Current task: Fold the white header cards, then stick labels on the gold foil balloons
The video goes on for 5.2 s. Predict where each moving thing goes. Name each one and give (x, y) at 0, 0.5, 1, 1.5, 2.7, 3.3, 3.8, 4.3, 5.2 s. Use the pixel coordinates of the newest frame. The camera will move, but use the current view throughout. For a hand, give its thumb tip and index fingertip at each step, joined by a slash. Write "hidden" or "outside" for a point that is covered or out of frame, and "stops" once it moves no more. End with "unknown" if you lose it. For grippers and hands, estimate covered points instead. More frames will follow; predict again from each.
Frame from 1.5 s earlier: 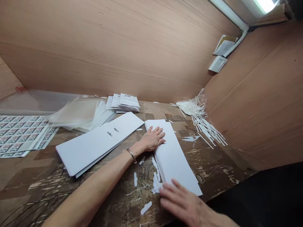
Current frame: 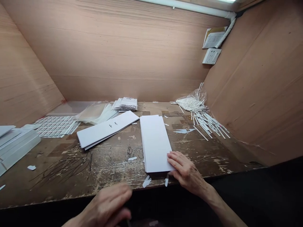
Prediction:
white header card: (155, 141) (157, 131) (161, 141) (149, 168) (145, 159) (144, 164) (147, 162) (159, 152) (157, 148)
right hand: (173, 170)/(166, 161) (179, 152)/(170, 146) (178, 131)/(173, 127) (165, 160)/(155, 151) (150, 132)/(152, 135) (155, 146)/(152, 143) (156, 139)/(155, 135) (157, 141)/(156, 141) (156, 143)/(155, 142)

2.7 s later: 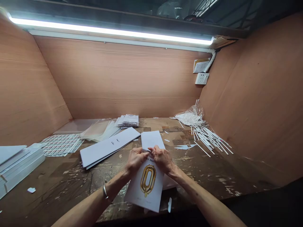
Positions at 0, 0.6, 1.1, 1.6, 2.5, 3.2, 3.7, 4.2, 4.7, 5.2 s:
white header card: (147, 178) (146, 183) (149, 181) (160, 170) (158, 165) (145, 164) (138, 163) (115, 141) (111, 140) (111, 145)
left hand: (150, 154)/(151, 157) (153, 157)/(153, 161) (147, 150)/(150, 148) (146, 167)/(154, 161) (149, 151)/(150, 159) (140, 147)/(145, 150) (131, 139)/(135, 145) (122, 133)/(120, 132) (118, 148)/(120, 140) (158, 192)/(159, 169)
right hand: (151, 149)/(153, 152) (157, 163)/(154, 160) (158, 156)/(156, 151) (158, 158)/(157, 158) (158, 160)/(156, 159) (146, 159)/(142, 154) (144, 150)/(143, 149) unknown

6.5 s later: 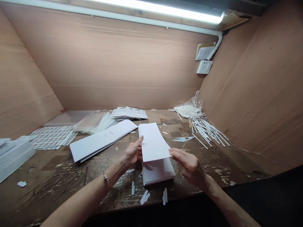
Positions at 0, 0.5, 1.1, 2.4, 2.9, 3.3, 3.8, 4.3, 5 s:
white header card: (153, 142) (159, 163) (139, 188) (128, 187) (131, 186) (127, 163) (101, 150) (104, 135) (105, 139)
left hand: (145, 138)/(147, 144) (156, 158)/(159, 157) unknown
right hand: (177, 160)/(168, 156) (168, 148)/(166, 143) (158, 180)/(146, 172) (146, 160)/(143, 159) (146, 158)/(142, 155) (145, 147)/(142, 151) (125, 133)/(126, 140) (123, 131)/(122, 132) (171, 174)/(170, 173)

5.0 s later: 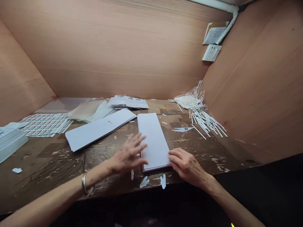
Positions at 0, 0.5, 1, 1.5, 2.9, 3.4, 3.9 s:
white header card: (153, 139) (153, 139) (153, 139) (150, 134) (132, 174) (128, 179) (130, 171)
left hand: (143, 159)/(144, 144) (151, 173)/(152, 155) (150, 172)/(152, 154) (142, 134)/(138, 136) unknown
right hand: (171, 162)/(169, 161) (168, 164)/(168, 167) (164, 170)/(155, 163) (154, 162)/(152, 161) (153, 165)/(144, 156) (161, 149)/(152, 141) (139, 140)/(140, 142)

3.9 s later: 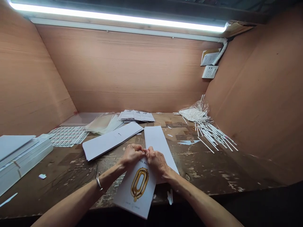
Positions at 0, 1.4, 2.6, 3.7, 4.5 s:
white header card: (138, 183) (156, 161) (166, 165) (157, 163) (150, 154)
left hand: (146, 154)/(142, 158) (152, 144)/(156, 146) (160, 152)/(161, 162) (154, 148)/(158, 151) (146, 148)/(154, 153)
right hand: (146, 151)/(148, 154) (160, 149)/(159, 143) (161, 157)/(160, 152) (157, 152)/(156, 149) (158, 138)/(157, 138)

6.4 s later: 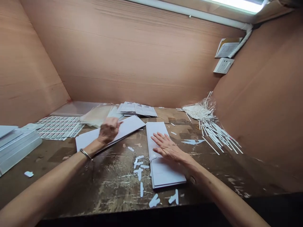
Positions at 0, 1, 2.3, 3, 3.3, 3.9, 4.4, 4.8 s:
white header card: (163, 154) (163, 154) (163, 148) (168, 163) (165, 163) (149, 191) (150, 191) (146, 182)
right hand: (152, 151)/(149, 139) (178, 191)/(172, 178) (182, 172)/(173, 168) (187, 152)/(181, 146) (178, 159)/(176, 150) (169, 187)/(160, 177) (178, 152)/(170, 146) (155, 151)/(156, 153)

